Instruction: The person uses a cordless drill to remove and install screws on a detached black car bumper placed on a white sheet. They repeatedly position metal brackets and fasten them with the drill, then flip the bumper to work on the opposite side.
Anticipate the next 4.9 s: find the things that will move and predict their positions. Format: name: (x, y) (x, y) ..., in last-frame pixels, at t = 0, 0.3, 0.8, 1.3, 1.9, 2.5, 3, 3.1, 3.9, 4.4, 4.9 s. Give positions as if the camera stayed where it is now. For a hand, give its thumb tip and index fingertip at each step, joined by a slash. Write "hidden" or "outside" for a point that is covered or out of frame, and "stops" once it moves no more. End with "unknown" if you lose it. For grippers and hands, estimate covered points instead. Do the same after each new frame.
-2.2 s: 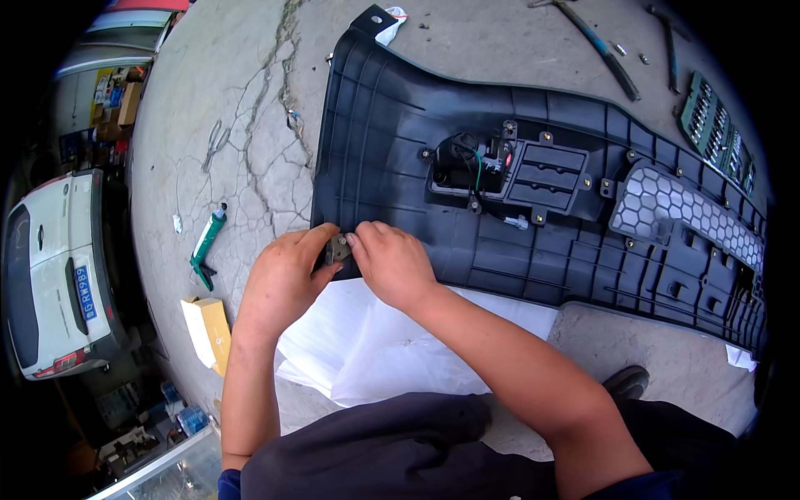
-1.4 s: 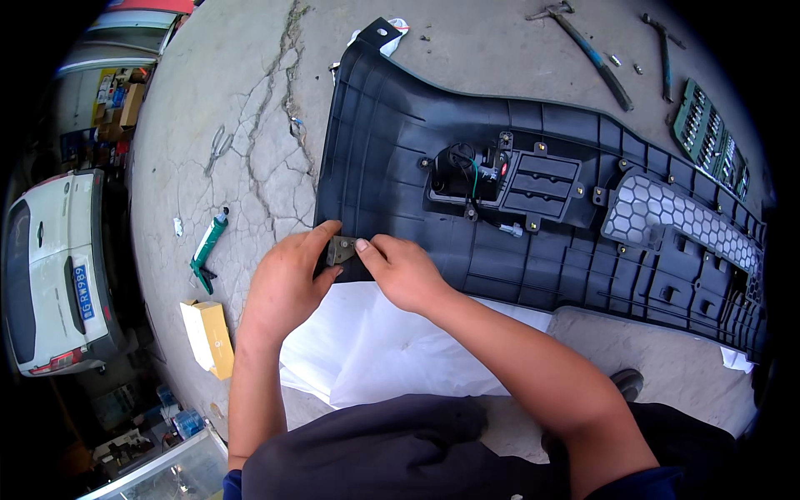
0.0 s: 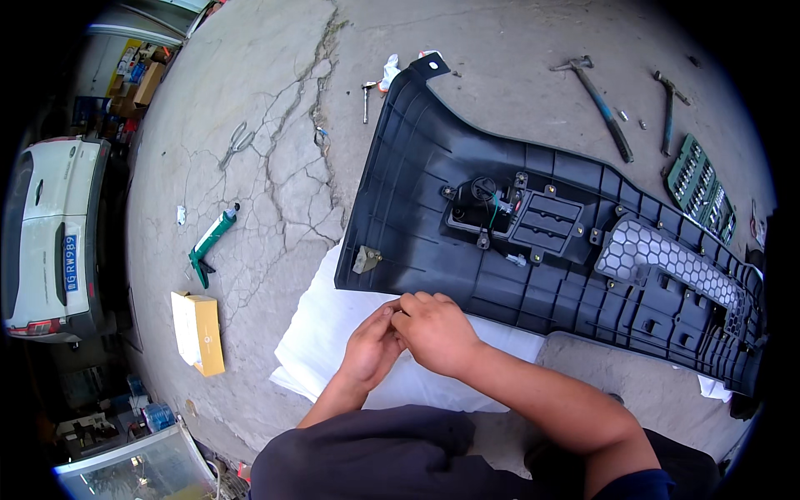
left hand: (386, 311)/(409, 302) (379, 308)/(405, 303) (377, 309)/(396, 311) (366, 300)/(357, 303) (361, 282)/(356, 276) (360, 276)/(358, 282) (361, 277)/(358, 284) (359, 280)/(356, 287) (364, 280)/(357, 290) stops
right hand: (405, 334)/(403, 327) (407, 329)/(402, 320) (396, 332)/(396, 320) (394, 285)/(391, 281) (376, 275)/(375, 271) (370, 273)/(371, 269) (373, 269)/(378, 270) (369, 272)/(374, 273) (372, 275)/(381, 271) stops

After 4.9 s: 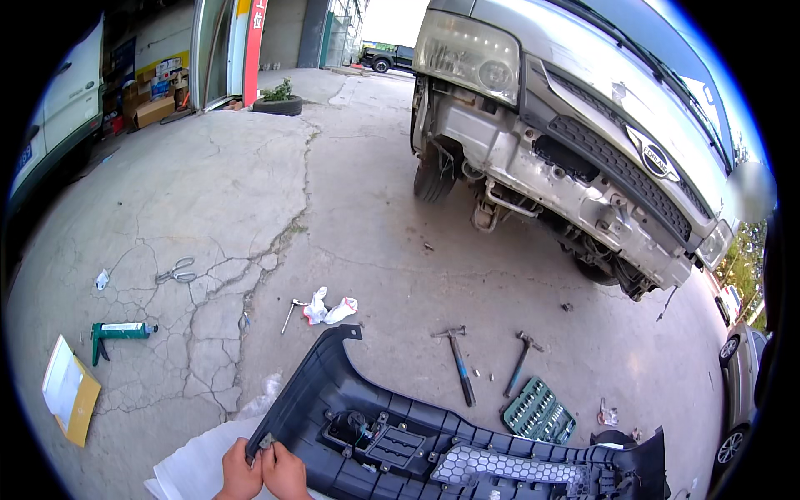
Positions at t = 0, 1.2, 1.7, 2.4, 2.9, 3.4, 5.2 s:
black plastic car bumper: (420, 455) outside outside outside (421, 455) stops
blue cordless drill: hidden hidden hidden (618, 487) (354, 451) (332, 470) (325, 467)
left hand: (259, 451)/(252, 454) outside outside (335, 375)/(338, 377) (272, 461)/(250, 438) (277, 441)/(271, 446) (275, 442)/(272, 443)

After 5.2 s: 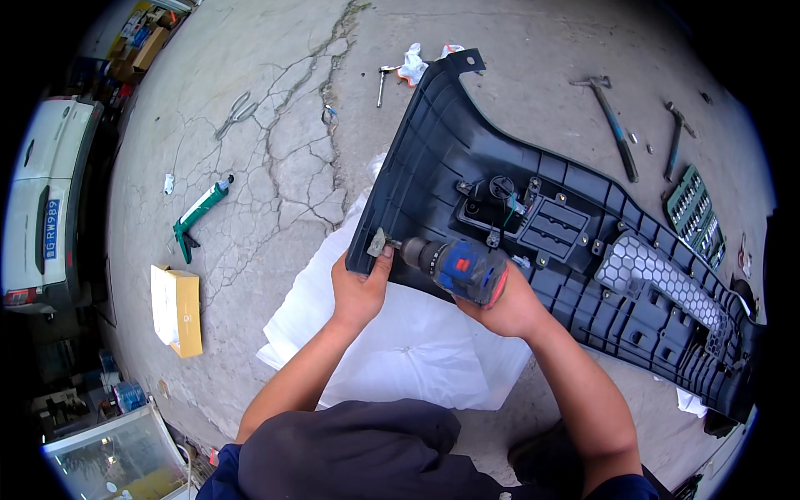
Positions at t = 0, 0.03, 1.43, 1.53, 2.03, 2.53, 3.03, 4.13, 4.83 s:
blue cordless drill: (462, 270) (460, 270) (468, 284) (470, 278) (465, 275) (455, 289) stops
left hand: (390, 246)/(387, 249) (390, 246)/(387, 248) (385, 252)/(382, 249) (385, 252)/(382, 248) (384, 257)/(381, 247) (384, 257)/(382, 247) (383, 258)/(382, 248) (380, 262)/(368, 258) (387, 257)/(378, 250)
right hand: (459, 298)/(458, 282) (459, 298)/(459, 282) (470, 311)/(472, 296) (468, 310)/(471, 297) (460, 308)/(459, 292) (461, 309)/(464, 288) (457, 308)/(463, 288) (461, 307)/(458, 278) (468, 298)/(458, 270)

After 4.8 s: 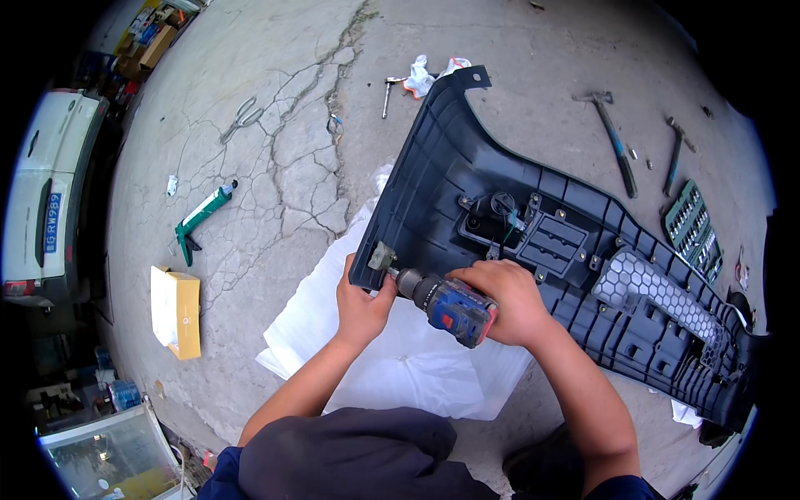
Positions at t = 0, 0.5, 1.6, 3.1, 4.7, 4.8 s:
black plastic car bumper: (572, 261) (573, 258) (575, 259) (547, 261) (575, 266) (575, 265)
blue cordless drill: (452, 306) (471, 288) (466, 296) (485, 304) (470, 324) (469, 324)
small metal bracket: (381, 257) (381, 258) (381, 258) (407, 263) (383, 286) (384, 286)
left hand: (390, 269)/(382, 261) (393, 266)/(390, 268) (393, 268)/(391, 268) (401, 276)/(395, 267) (390, 293)/(389, 287) (389, 293)/(389, 287)
right hand: (468, 311)/(460, 283) (464, 315)/(462, 297) (451, 320)/(449, 309) (477, 320)/(470, 319) (443, 341)/(438, 338) (443, 342)/(438, 340)

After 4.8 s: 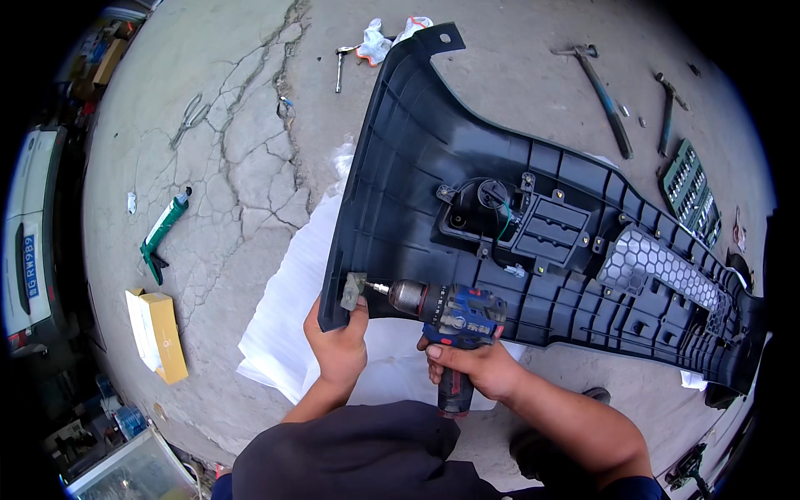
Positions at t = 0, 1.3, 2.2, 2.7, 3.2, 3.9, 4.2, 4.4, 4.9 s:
black plastic car bumper: (575, 247) (573, 248) (566, 249) (487, 249) (399, 247) (393, 253) (398, 252) (394, 253) (427, 238)
blue cordless drill: (458, 320) (461, 324) (472, 377) (457, 371) (444, 365) stops
small metal bracket: (354, 291) (356, 292) (372, 290) (425, 318) hidden hidden hidden hidden hidden
left hand: (361, 298)/(360, 292) (364, 300)/(361, 291) (371, 301)/(361, 281) (404, 333)/(385, 311) (411, 359)/(382, 322) (406, 361)/(376, 323) (409, 362)/(382, 325) (407, 357)/(375, 320) (401, 338)/(379, 296)
right hand: (429, 352)/(424, 346) (427, 350)/(423, 350) (456, 403)/(458, 402) (411, 284)/(440, 312) (369, 285)/(387, 300) (368, 295)/(381, 308) (369, 298)/(383, 312) (369, 296)/(382, 310) (370, 277)/(394, 293)

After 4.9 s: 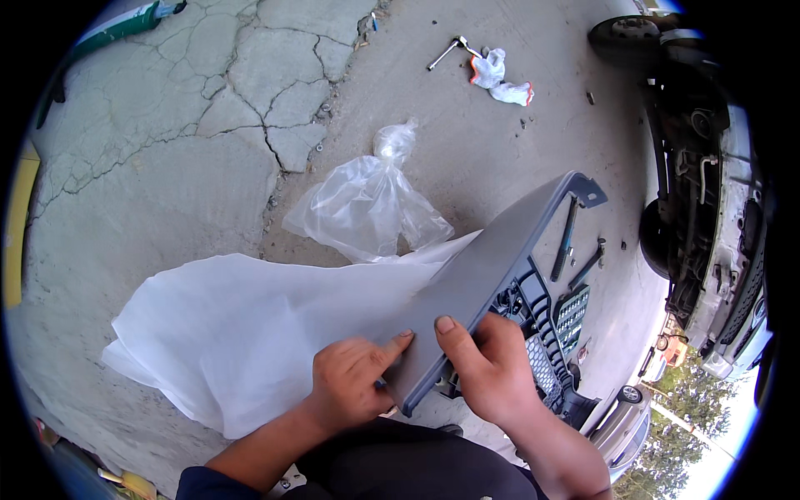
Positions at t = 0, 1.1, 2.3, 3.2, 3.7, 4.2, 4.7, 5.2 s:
black plastic car bumper: (512, 319) (542, 368) (513, 341) (526, 343) (536, 342) (533, 335) stops
blue cordless drill: (341, 381) (341, 381) (341, 381) (353, 390) (410, 422) (466, 384) (453, 385) (445, 381)
small metal bracket: hidden (424, 345) (404, 330) (377, 326) (387, 342) (390, 355) (376, 346) (375, 346)
left hand: (393, 375)/(407, 334) (393, 370)/(451, 324) (381, 353)/(416, 317) (383, 333)/(371, 322) (387, 342)/(383, 318) (385, 355)/(374, 332) (381, 351)/(367, 330) (380, 348)/(367, 331)
right hand: (440, 325)/(440, 342) (523, 427)/(524, 416) (492, 462)/(485, 451) (343, 416)/(360, 406) (413, 444)/(400, 430) (455, 423)/(437, 382) (432, 414)/(427, 382) (421, 411)/(418, 379)

